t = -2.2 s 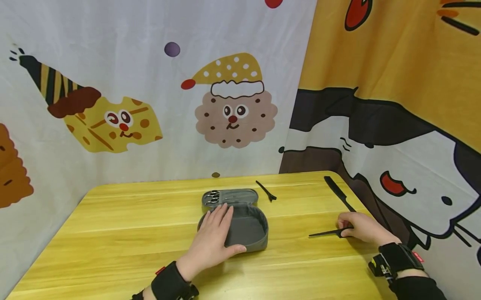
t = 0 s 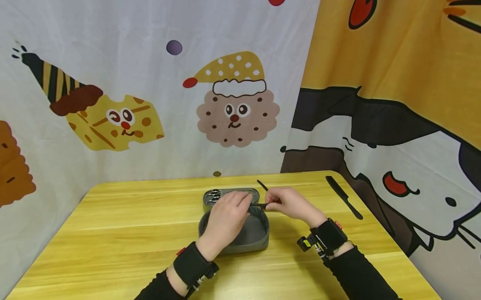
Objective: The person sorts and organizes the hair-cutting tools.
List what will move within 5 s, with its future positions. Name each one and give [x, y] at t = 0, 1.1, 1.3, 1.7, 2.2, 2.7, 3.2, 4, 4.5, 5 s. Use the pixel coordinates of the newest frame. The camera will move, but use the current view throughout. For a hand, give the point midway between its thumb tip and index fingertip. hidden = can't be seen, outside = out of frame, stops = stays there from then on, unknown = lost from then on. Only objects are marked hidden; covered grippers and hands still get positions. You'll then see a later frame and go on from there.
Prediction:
black rat-tail comb: [256, 206] [245, 208] [245, 208] [236, 203] [223, 202] [221, 204] [220, 209] [236, 221] [241, 224] [239, 228]
left hand: [252, 205] [237, 213] [236, 212] [228, 210] [216, 208] [209, 210] [207, 216] [222, 226] [227, 228] [226, 231]
right hand: [268, 208] [253, 210] [252, 210] [259, 198] [273, 194] [273, 205] [266, 211] [264, 215] stops

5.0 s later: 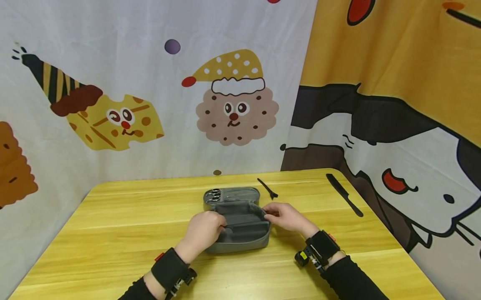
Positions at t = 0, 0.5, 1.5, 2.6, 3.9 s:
black rat-tail comb: [238, 226] [237, 230] [235, 235] stops
left hand: [226, 229] [224, 232] [224, 234] [224, 235] [220, 216]

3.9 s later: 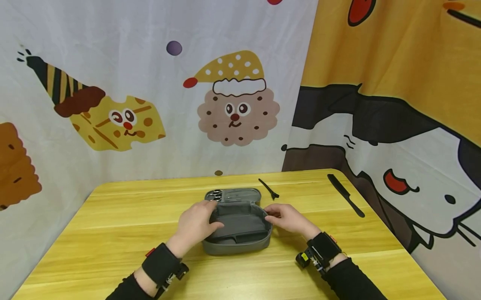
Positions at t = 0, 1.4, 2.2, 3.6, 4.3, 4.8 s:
left hand: [221, 216] [207, 221] stops
right hand: [265, 217] [266, 215] [293, 196] [351, 197] [353, 203] [355, 203]

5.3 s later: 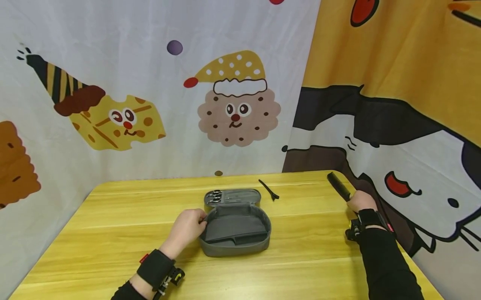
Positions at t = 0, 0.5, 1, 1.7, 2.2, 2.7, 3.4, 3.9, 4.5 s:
wide black handled comb: [346, 193] [336, 189] [334, 188] [320, 169] [305, 169] [286, 168] [260, 176] [255, 180] [254, 183]
left hand: [208, 223] [208, 223] [207, 223] [208, 223] [208, 218] [224, 201] [239, 200] stops
right hand: [355, 206] [350, 202] [338, 188] [318, 181] [303, 181] [282, 183] [252, 188] [245, 192] [243, 194]

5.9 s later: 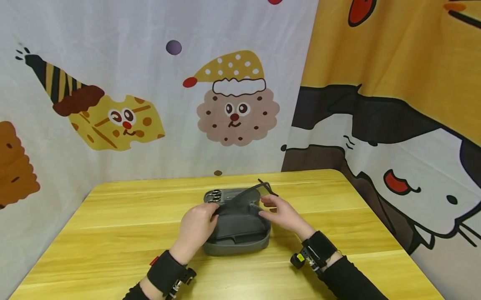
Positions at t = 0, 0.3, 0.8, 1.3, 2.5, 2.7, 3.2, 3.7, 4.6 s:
wide black handled comb: [240, 199] [240, 203] [241, 209] [240, 217] [238, 228] stops
left hand: [220, 213] [218, 218] [218, 223] [215, 226] [213, 228] [214, 229] [215, 229] [221, 226] [209, 216]
right hand: [262, 206] [263, 208] [265, 213] [266, 216] stops

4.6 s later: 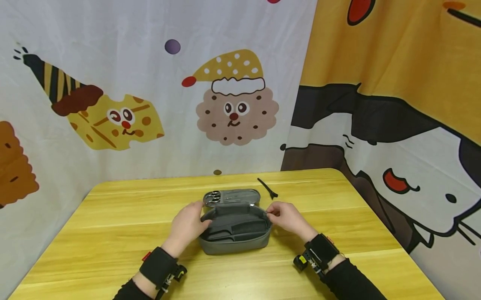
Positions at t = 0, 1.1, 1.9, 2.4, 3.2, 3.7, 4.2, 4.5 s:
black hair clip: [268, 188] [268, 188] [267, 187] [267, 188] [270, 191] [273, 182] [273, 174] [269, 175]
right hand: [269, 217] [273, 191] [270, 187] [271, 192] [281, 195] [278, 186] [276, 180] [271, 181]

